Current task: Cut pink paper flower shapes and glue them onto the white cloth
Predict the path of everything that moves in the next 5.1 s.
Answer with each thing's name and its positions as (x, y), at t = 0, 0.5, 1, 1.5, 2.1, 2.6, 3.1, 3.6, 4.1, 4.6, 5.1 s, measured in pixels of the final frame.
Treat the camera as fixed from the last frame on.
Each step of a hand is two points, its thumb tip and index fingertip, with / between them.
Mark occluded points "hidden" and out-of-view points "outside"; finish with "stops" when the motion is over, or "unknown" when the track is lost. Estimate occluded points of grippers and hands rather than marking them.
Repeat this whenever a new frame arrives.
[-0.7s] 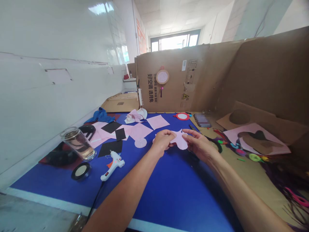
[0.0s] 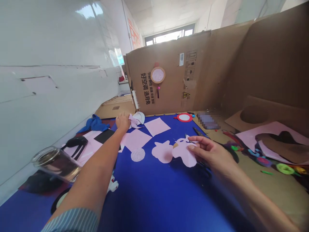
pink paper flower cutout: (185, 152) (188, 167) (191, 174) (191, 174) (191, 174) (191, 174) (191, 174) (191, 174) (186, 170) (182, 168) (188, 151)
white cloth with pink floral pattern: (136, 120) (131, 116) (126, 99) (92, 121) (191, 143) (230, 221) (231, 224) (223, 224) (214, 227) (206, 226) outside
left hand: (130, 119)/(131, 116) (127, 101)/(126, 103) (109, 64)/(113, 69) unknown
right hand: (187, 145)/(187, 139) (183, 156)/(182, 151) (187, 147)/(188, 137) (152, 170)/(162, 120) outside outside outside/(220, 216) outside/(234, 227) (193, 169)/(188, 162) (188, 171)/(187, 165) (189, 152)/(192, 150)

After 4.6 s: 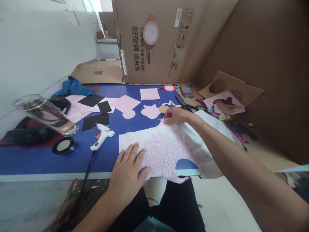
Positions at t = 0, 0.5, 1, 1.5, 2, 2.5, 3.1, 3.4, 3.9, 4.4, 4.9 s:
pink paper flower cutout: (163, 121) (170, 107) (189, 209) (179, 202) (169, 179) (152, 161) (152, 156) (152, 156) (155, 149) (152, 151) (152, 150)
white cloth with pink floral pattern: (175, 143) (174, 145) (182, 146) (182, 146) (182, 146) (182, 146) (183, 146) (184, 143) (184, 140) stops
left hand: (146, 165)/(145, 151) (146, 165)/(144, 151) (132, 179)/(142, 165) (125, 178)/(138, 172) (126, 181)/(139, 170) (130, 178)/(139, 171) (137, 169)/(135, 150) (136, 157)/(137, 143) (146, 165)/(151, 154) (145, 166)/(149, 156) (145, 166)/(147, 156)
right hand: (167, 123)/(167, 120) (170, 108)/(172, 107) (192, 207)/(196, 210) (179, 200)/(180, 203) (172, 178)/(174, 184) (153, 159)/(157, 159) (180, 147)/(173, 136) (180, 142)/(176, 133) (165, 145)/(161, 143) (157, 146)/(162, 149) (169, 143)/(166, 141)

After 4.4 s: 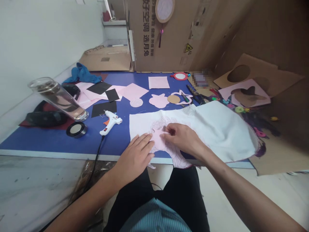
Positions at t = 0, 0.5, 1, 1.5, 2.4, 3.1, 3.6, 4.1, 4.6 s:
left hand: (151, 153)/(155, 144) (151, 153)/(153, 144) (162, 154)/(164, 143) (163, 153)/(163, 143) (150, 154)/(155, 144) (162, 154)/(163, 142) (160, 154)/(162, 144) (160, 153)/(163, 142) (159, 155)/(162, 142)
right hand: (164, 134)/(169, 137) (176, 132)/(173, 130) (177, 132)/(173, 130) (177, 139)/(168, 135) (176, 144)/(165, 138) (176, 144)/(165, 137) (180, 144)/(169, 137) (164, 149)/(159, 139) (164, 150)/(160, 139)

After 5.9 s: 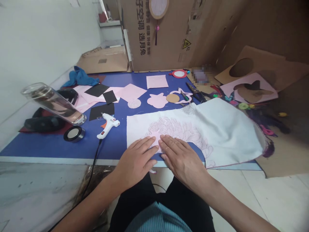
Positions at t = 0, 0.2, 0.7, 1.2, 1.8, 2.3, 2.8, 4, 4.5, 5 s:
left hand: (153, 159)/(159, 149) (153, 159)/(159, 149) (153, 158)/(159, 148) (153, 159)/(159, 148) (152, 161)/(158, 148) (154, 152)/(157, 140) (158, 162)/(160, 146) stops
right hand: (163, 153)/(158, 142) (163, 153)/(158, 142) (161, 155)/(156, 141) (160, 155)/(156, 142) (161, 156)/(156, 143) (161, 155)/(156, 143) (161, 155)/(157, 143) (164, 154)/(158, 142) (166, 153)/(161, 141) (171, 149)/(168, 137)

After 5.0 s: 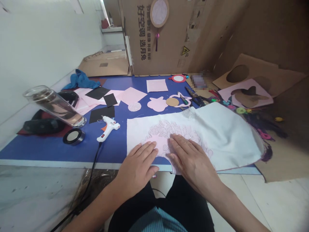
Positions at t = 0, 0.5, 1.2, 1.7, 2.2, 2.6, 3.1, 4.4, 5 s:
pink paper flower cutout: (160, 144) (156, 143) (156, 142) (155, 141) (156, 141) (156, 140) (155, 142) (153, 143) (156, 141)
left hand: (156, 165)/(159, 151) (156, 165)/(159, 150) (154, 164)/(159, 149) (152, 161)/(158, 148) (152, 162)/(158, 148) (151, 162)/(158, 147) (149, 166)/(155, 150) (139, 156)/(145, 145) (154, 158)/(158, 147)
right hand: (171, 153)/(168, 140) (161, 160)/(156, 146) (160, 159)/(156, 145) (159, 157)/(156, 144) (160, 158)/(156, 144) stops

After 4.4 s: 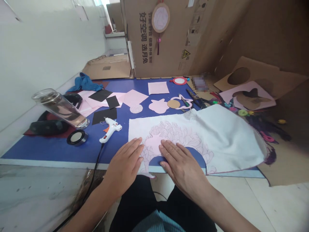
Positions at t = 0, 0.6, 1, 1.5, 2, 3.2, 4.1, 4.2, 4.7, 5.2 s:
pink paper flower cutout: (154, 144) (157, 142) (159, 143) (155, 138) (160, 144) (161, 145) (156, 142) (157, 142) (154, 145) (152, 143)
left hand: (140, 157)/(146, 147) (155, 160)/(160, 148) (156, 159)/(159, 149) (156, 159)/(159, 147) (155, 159)/(159, 149) (155, 160)/(160, 149) (156, 161)/(160, 148) (156, 161)/(160, 149) (145, 158)/(149, 145) (141, 164)/(145, 152)
right hand: (163, 160)/(159, 147) (163, 160)/(159, 146) (166, 158)/(161, 146) (156, 156)/(153, 141) (180, 153)/(176, 141) (179, 152)/(172, 141) (159, 143)/(154, 135) (163, 142)/(159, 133) (164, 154)/(158, 140) (159, 152)/(158, 150)

